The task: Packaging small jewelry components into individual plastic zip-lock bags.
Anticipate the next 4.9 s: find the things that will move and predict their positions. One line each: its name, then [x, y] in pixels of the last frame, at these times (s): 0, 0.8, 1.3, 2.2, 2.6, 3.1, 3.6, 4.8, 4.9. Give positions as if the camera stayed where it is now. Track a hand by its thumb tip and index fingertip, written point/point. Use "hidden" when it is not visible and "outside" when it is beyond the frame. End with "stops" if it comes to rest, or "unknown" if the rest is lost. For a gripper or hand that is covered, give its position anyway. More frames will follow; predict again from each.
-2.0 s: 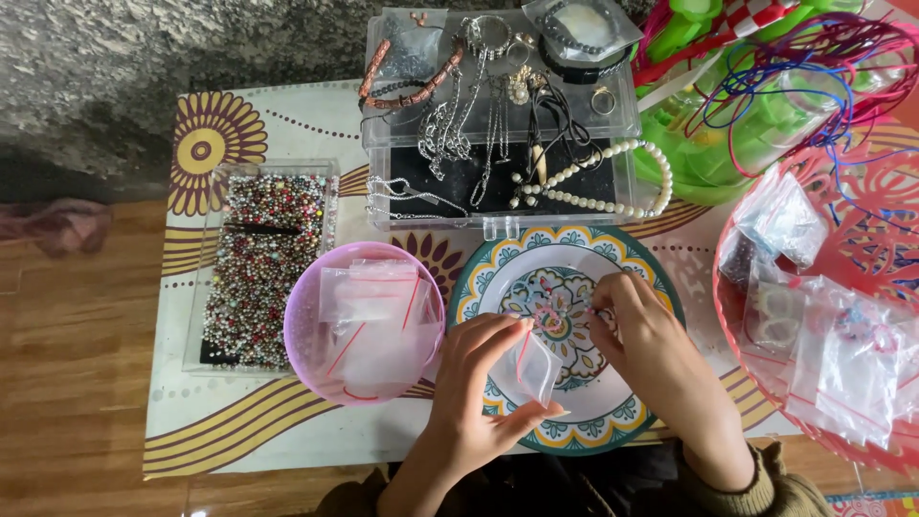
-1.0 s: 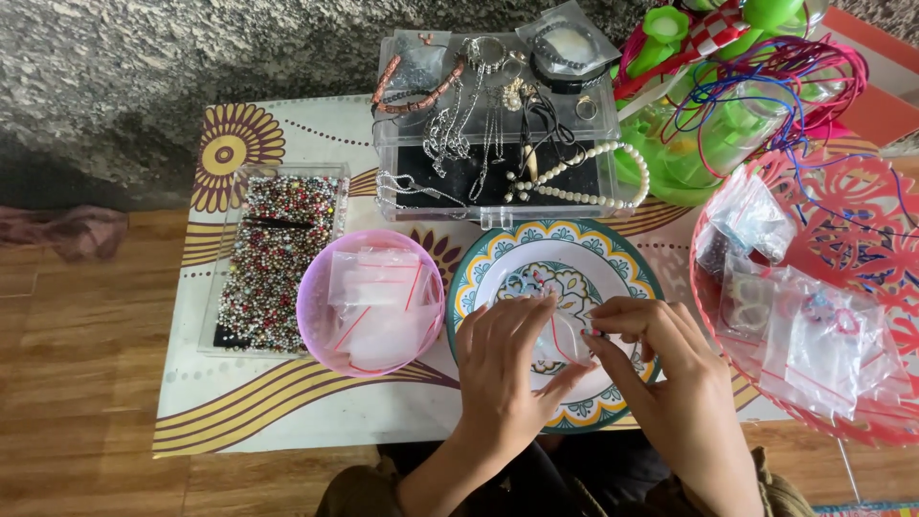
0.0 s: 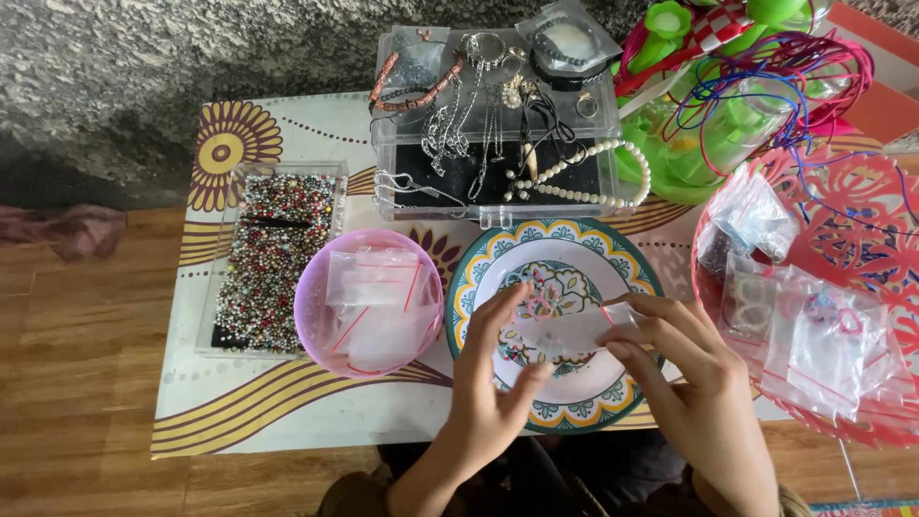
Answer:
small clear zip-lock bag with red seal: [574, 330] [563, 309] [539, 305] [541, 336] [539, 346] [586, 358] [586, 368] [842, 328] [842, 328]
left hand: [550, 361]/[521, 289] [545, 348]/[533, 316] [552, 360]/[549, 333] [556, 362]/[554, 329] [526, 341]/[521, 334] [579, 363]/[572, 355] [594, 375]/[580, 370] [852, 449]/[833, 362] [837, 447]/[838, 367]
right hand: [613, 354]/[611, 342] [551, 364]/[571, 352] [575, 351]/[573, 345] [575, 361]/[578, 348] [563, 373]/[571, 336] [606, 359]/[612, 358] [591, 381]/[600, 372] [848, 411]/[855, 373] [858, 401]/[855, 372]

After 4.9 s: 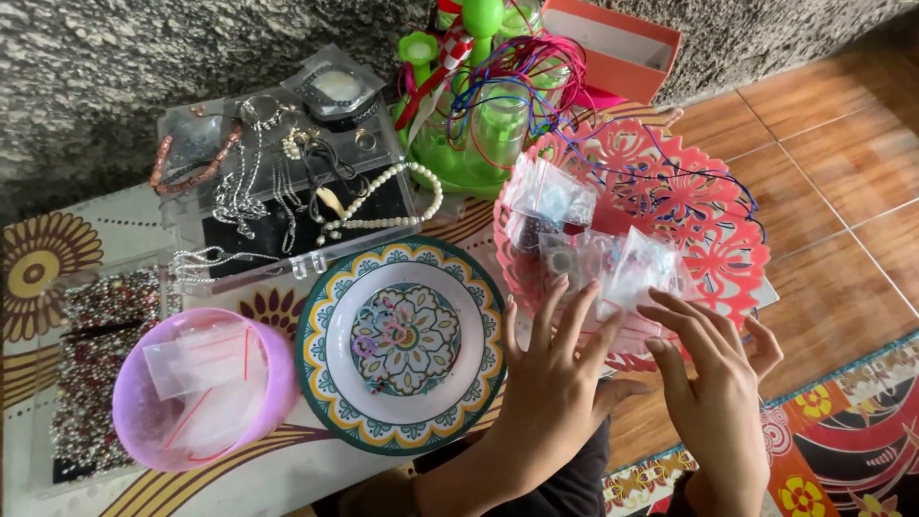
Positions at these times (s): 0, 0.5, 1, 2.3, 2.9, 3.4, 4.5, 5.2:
small clear zip-lock bag with red seal: [213, 416] [213, 416] [189, 421] [420, 382] [390, 401] [442, 428] [419, 460] [420, 465]
left hand: [639, 386]/[619, 316] [431, 397]/[399, 345] [154, 473]/[126, 498] [346, 450]/[341, 359] [385, 484]/[345, 340] [308, 444]/[389, 375] [390, 455]/[366, 453] [363, 479]/[399, 424]
right hand: [646, 339]/[640, 314] [457, 346]/[458, 313] [231, 423]/[197, 398] [449, 362]/[427, 362] [449, 362]/[453, 318] [423, 395]/[424, 400] [405, 468]/[413, 460] [422, 464]/[423, 451]

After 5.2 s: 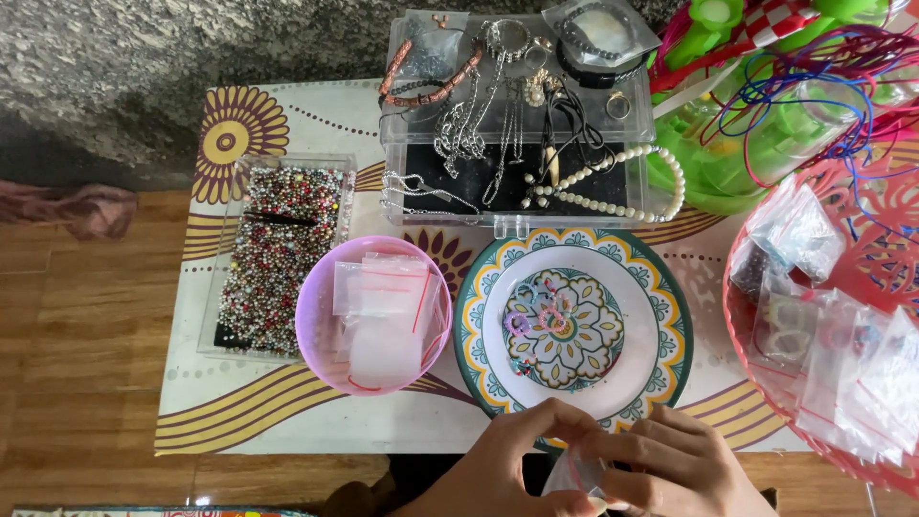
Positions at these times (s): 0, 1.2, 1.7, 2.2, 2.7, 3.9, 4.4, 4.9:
small clear zip-lock bag with red seal: [577, 477] [499, 377] [472, 407] [511, 404] [563, 368] [584, 376] [584, 377] [574, 380]
pink beaded ring: [553, 320] [555, 318] [587, 341] [589, 338] [597, 331] [599, 395] [605, 391] [557, 375]
left hand: [591, 506]/[594, 440] [519, 398]/[501, 343] [483, 425]/[475, 366] [542, 445]/[506, 358] [591, 400]/[555, 326] [588, 395]/[571, 340] [594, 404]/[570, 340] [588, 417]/[562, 338]
right hand: [591, 483]/[604, 475] [582, 361]/[555, 316] [601, 358]/[600, 342] [601, 360]/[595, 332] [610, 348]/[612, 334] [622, 417]/[619, 405] [620, 397]/[636, 382] [620, 378]/[623, 359]

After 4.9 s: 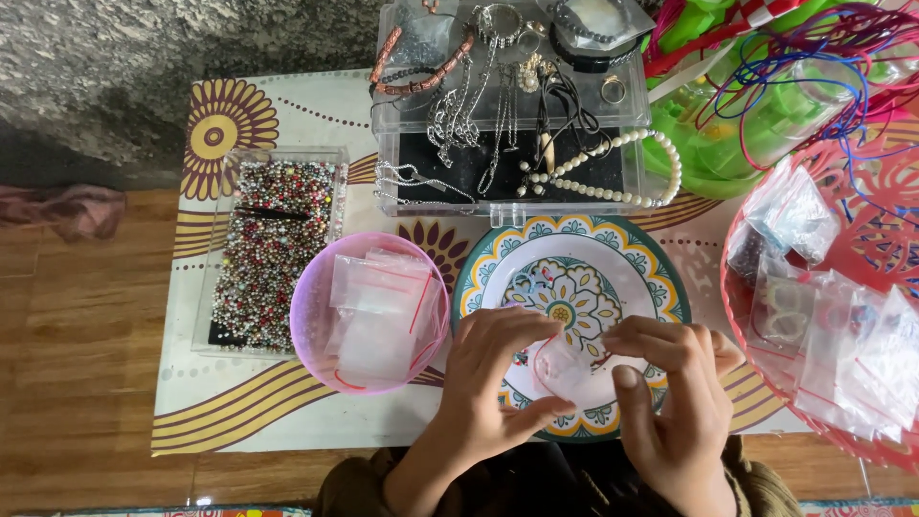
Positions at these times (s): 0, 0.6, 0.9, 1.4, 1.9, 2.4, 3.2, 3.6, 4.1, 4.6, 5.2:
small clear zip-lock bag with red seal: [569, 369] [541, 333] [550, 324] [554, 324] [571, 333] [511, 316] [560, 379] [547, 332] [546, 362] [579, 335] [580, 340]
pink beaded ring: [551, 365] [547, 377] [557, 371] [550, 367] [543, 363] [536, 359] hidden hidden hidden [569, 355] [576, 360]
left hand: [584, 405]/[555, 328] [511, 364]/[533, 310] [540, 374]/[539, 372] [558, 365]/[545, 361] [574, 386]/[562, 369] [525, 364]/[528, 332] [571, 386]/[568, 335] [558, 377]/[550, 326] [570, 373]/[554, 355] [566, 374]/[553, 369] [555, 370]/[540, 365]
right hand: [615, 366]/[617, 347] [574, 376]/[569, 366] [579, 368]/[578, 359] [561, 393]/[570, 352] [601, 362]/[584, 340] [611, 357]/[589, 338] [579, 385]/[579, 360] [582, 367]/[571, 357] [573, 379]/[569, 358] [587, 370]/[581, 354] [597, 373]/[592, 334]

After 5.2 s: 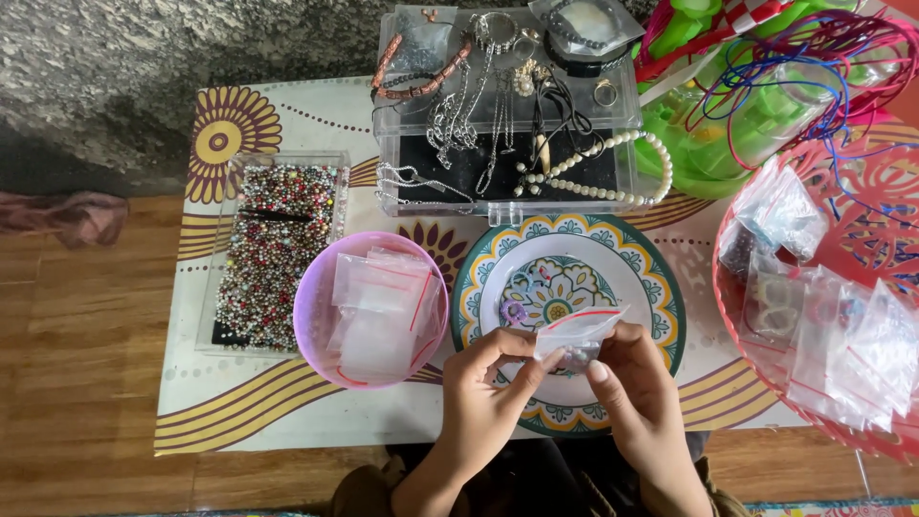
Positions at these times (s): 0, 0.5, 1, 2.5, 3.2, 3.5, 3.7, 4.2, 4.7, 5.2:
small clear zip-lock bag with red seal: [577, 337] [572, 329] [583, 350] [588, 359] [575, 361] [585, 369] [581, 371] [587, 369] [597, 375] [603, 381]
left hand: [552, 366]/[538, 362] [592, 376]/[568, 338] [571, 374]/[553, 359] [583, 376]/[570, 345] [561, 363]/[541, 337] [571, 372]/[558, 344] [585, 377]/[573, 372] stops
right hand: [594, 370]/[589, 333] [594, 370]/[595, 346] [594, 374]/[603, 352] [618, 368]/[623, 358] [607, 372]/[615, 365] [612, 371]/[617, 364] [602, 382]/[607, 370] [601, 381]/[606, 372] [601, 379]/[608, 381] [591, 384]/[602, 384]

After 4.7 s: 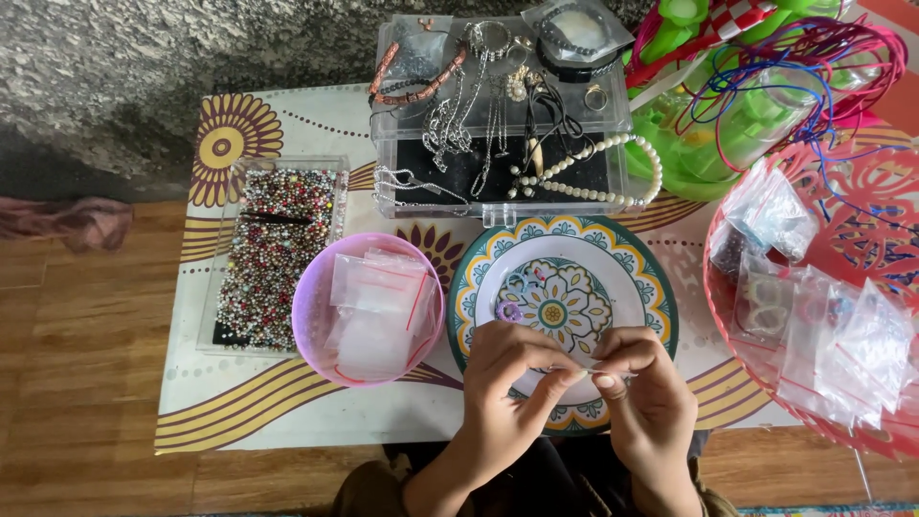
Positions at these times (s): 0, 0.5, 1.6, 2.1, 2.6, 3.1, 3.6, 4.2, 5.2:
small clear zip-lock bag with red seal: [589, 371] [595, 376] [602, 314] [801, 333] [908, 328] [913, 302] [910, 319] hidden hidden
left hand: [581, 373]/[570, 370] [580, 374]/[570, 371] [579, 358]/[542, 294] [733, 382]/[772, 361] [870, 384]/[871, 356] [857, 402]/[881, 345] [686, 361]/[704, 307] [366, 366]/[361, 321] [391, 308]/[392, 283]
right hand: [594, 376]/[601, 379] [585, 382]/[595, 382] [612, 372]/[652, 322] [780, 382]/[798, 372] [880, 390]/[879, 356] [879, 381]/[895, 339] [733, 358]/[740, 319] [427, 377]/[417, 338] [407, 360]/[399, 325]

